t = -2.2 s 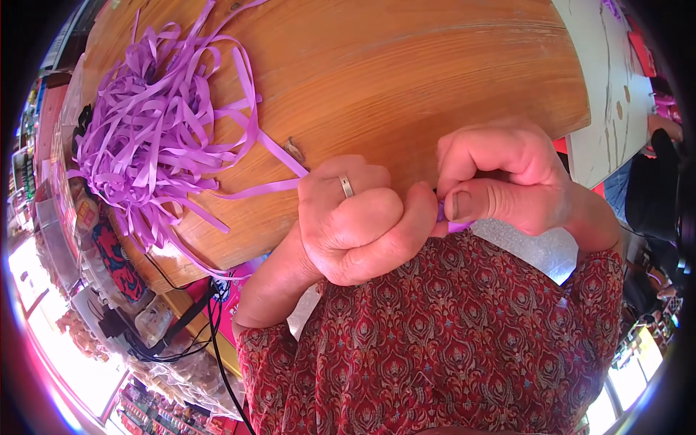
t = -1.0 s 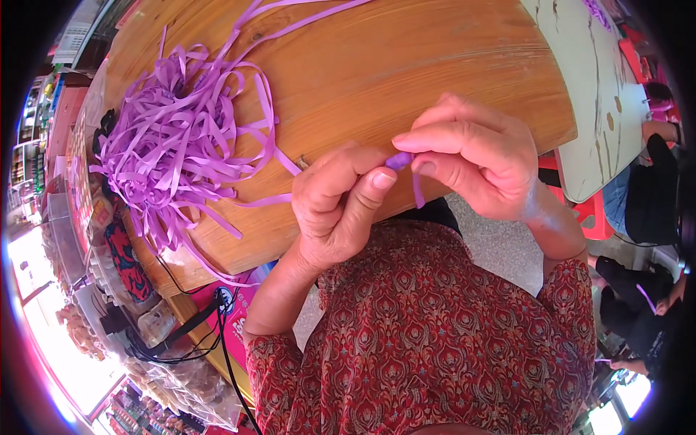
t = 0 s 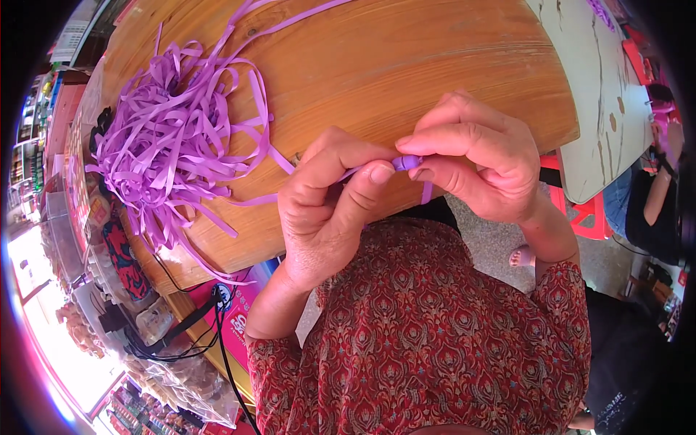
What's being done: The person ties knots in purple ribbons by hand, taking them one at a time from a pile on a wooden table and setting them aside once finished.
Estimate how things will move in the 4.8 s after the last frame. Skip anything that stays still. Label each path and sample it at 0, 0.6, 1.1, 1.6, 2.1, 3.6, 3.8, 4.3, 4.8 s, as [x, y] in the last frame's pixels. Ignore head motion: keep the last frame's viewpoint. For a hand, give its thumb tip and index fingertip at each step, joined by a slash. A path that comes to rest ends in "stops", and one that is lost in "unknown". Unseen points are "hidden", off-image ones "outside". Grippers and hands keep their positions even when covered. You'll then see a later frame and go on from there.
purple ribbon with clasp: [407, 163] [407, 158] [404, 162] [379, 160] [413, 192] [450, 145] [468, 164] [624, 116] [612, 105]
left hand: [384, 168]/[389, 159] [394, 171]/[398, 145] [387, 168]/[398, 154] [367, 161]/[371, 153] [414, 203]/[406, 183] [400, 118]/[429, 138] [419, 110]/[423, 98] [394, 112]/[402, 102] [422, 114]/[421, 110]
right hand: [419, 174]/[410, 146] [421, 169]/[411, 142] [418, 166]/[415, 141] [404, 169]/[395, 152] [432, 200]/[436, 180] [478, 134]/[458, 144] [496, 159]/[479, 162] unknown

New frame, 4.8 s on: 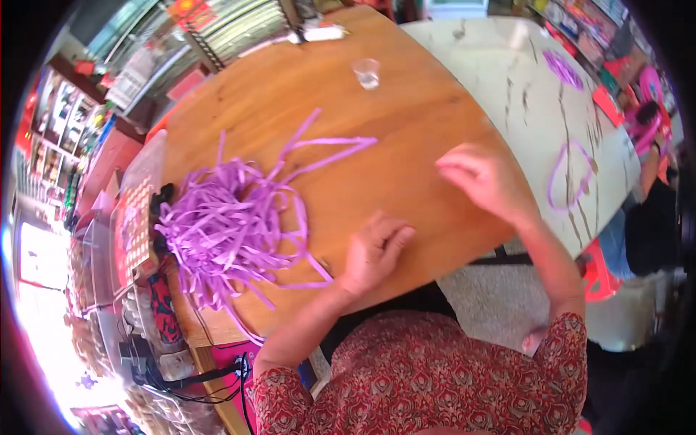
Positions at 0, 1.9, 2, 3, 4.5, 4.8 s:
purple ribbon with clasp: hidden [379, 181] [382, 184] [406, 177] [373, 209] [372, 210]
left hand: [407, 231]/[407, 229] [405, 176]/[346, 132] [411, 181]/[374, 146] [397, 191]/[392, 172] [399, 209]/[399, 208] [401, 211]/[404, 204]
right hand: [452, 169]/[448, 164] [384, 42]/[336, 61] [399, 39]/[353, 55] [414, 175]/[406, 166] [428, 209]/[420, 196] [429, 227]/[425, 219]

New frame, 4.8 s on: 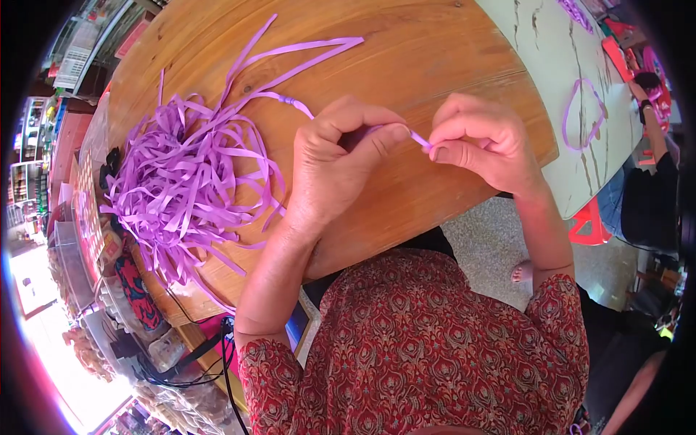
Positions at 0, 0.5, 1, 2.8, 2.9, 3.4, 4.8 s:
purple ribbon with clasp: [353, 134] [358, 119] [360, 130] [363, 118] [374, 122] [366, 111] [350, 137]
left hand: [394, 133]/[399, 124] [383, 120]/[379, 106] [388, 126]/[387, 112] [371, 123]/[369, 110] [374, 128]/[373, 113] [367, 120]/[365, 104] [379, 131]/[374, 117]
right hand: [436, 156]/[432, 145] [413, 125]/[396, 103] [410, 123]/[401, 103] [394, 115]/[392, 113] [404, 116]/[396, 122] [405, 112]/[401, 97] [422, 107]/[420, 102]

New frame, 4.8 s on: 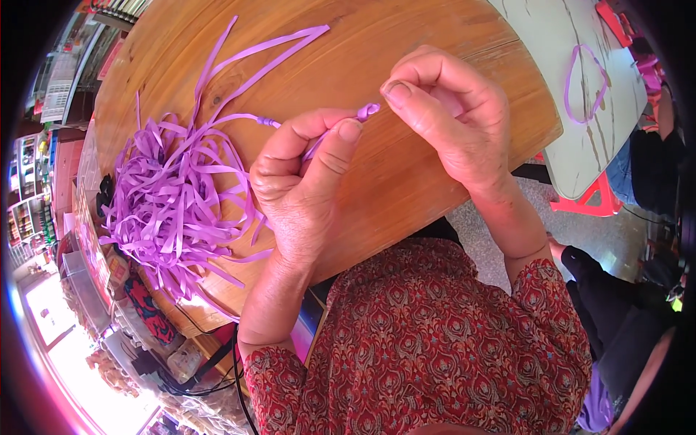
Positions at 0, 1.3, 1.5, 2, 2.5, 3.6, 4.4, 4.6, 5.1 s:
purple ribbon with clasp: [318, 145] [316, 147] [316, 151] [322, 153] [318, 153] [328, 154] [369, 164] [373, 143] [371, 113]
left hand: [350, 132]/[343, 117] [343, 126]/[342, 114] [348, 136]/[344, 122] [357, 134]/[353, 125] [354, 135]/[350, 125] [359, 138]/[356, 132] [87, 250]/[92, 246] [133, 198]/[127, 185] [311, 135]/[323, 136]
right hand: [396, 98]/[393, 93] [408, 108]/[398, 89] [405, 109]/[391, 96] [407, 113]/[399, 105] [397, 132]/[379, 98] [402, 141]/[393, 107] [428, 154]/[411, 140] [473, 124]/[457, 106] [448, 106]/[435, 85]

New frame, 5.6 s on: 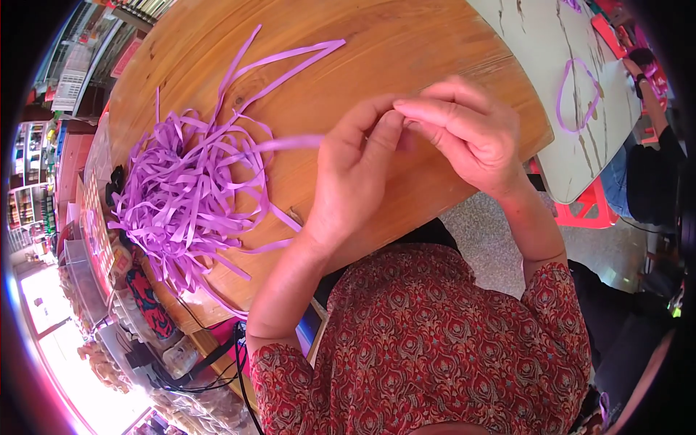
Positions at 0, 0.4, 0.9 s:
purple ribbon with clasp: [310, 141] [360, 134] [357, 131]
left hand: [402, 126]/[404, 107] [388, 131]/[386, 125] [386, 127]/[381, 115]
right hand: [420, 122]/[410, 107] [441, 125]/[430, 110] [428, 169]/[413, 152]

